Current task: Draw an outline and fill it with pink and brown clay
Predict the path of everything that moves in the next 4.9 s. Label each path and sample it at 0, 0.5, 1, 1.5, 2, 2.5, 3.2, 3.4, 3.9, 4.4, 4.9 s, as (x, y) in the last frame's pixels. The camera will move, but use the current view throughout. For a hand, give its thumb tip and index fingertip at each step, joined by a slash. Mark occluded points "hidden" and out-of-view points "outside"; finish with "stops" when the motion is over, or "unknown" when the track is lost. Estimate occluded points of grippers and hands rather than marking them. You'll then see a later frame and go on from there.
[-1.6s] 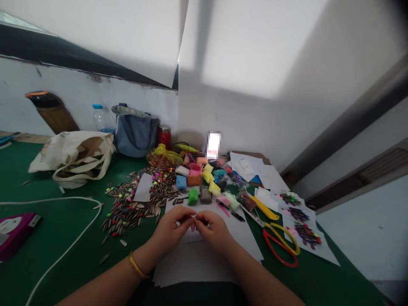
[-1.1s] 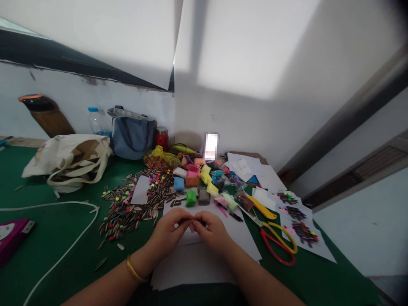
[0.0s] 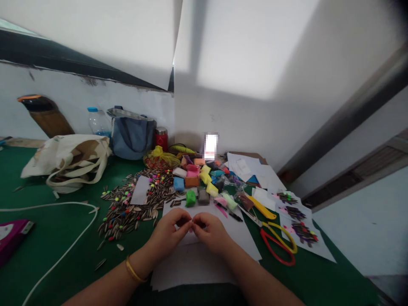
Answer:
left hand: (191, 223)/(190, 224) (192, 224)/(189, 227) (191, 223)/(192, 225) (190, 223)/(190, 226) (191, 220)/(190, 225) (191, 221)/(191, 225) (192, 221)/(192, 220) (192, 222)/(190, 226) (191, 220)/(190, 217) (192, 221)/(190, 215) (194, 221)/(192, 227)

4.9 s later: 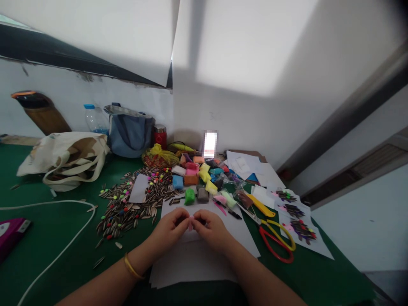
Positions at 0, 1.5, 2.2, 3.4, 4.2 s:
small piece of pink clay: (191, 224) (192, 223) (193, 225) (193, 232) (191, 232)
left hand: (193, 219)/(191, 226) (194, 225)/(192, 228) (195, 227)/(193, 225) (178, 230)/(182, 226) (182, 241)/(189, 220)
right hand: (192, 221)/(191, 228) (194, 221)/(194, 223) (193, 222)/(193, 222) (196, 229)/(195, 228) (196, 226)/(193, 227)

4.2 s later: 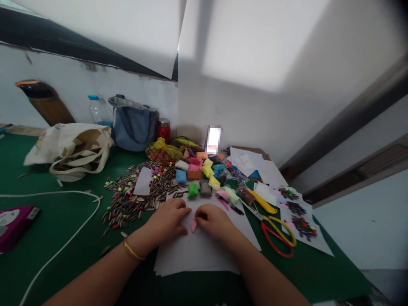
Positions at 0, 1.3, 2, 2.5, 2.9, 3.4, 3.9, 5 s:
right hand: (199, 219)/(196, 220) (209, 199)/(204, 193) (216, 138)/(216, 137) (216, 143)/(216, 144) (214, 142)/(214, 142) (217, 152)/(217, 152) (213, 157)/(213, 151) (222, 162)/(220, 157)

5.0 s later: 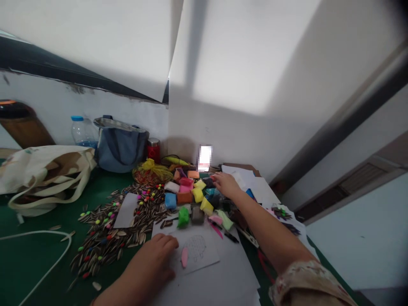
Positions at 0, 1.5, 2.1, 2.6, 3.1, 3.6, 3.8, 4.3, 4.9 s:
left hand: (167, 274)/(178, 251) (175, 271)/(180, 254) (174, 270)/(180, 253) (174, 270)/(180, 254) (175, 271)/(179, 255) stops
right hand: (215, 182)/(212, 178) (194, 253)/(186, 245) (191, 253)/(182, 246) (192, 258)/(182, 249) (193, 252)/(184, 245) (189, 256)/(189, 254) (190, 254)/(189, 255) (191, 250)/(190, 252) (191, 250)/(190, 251)

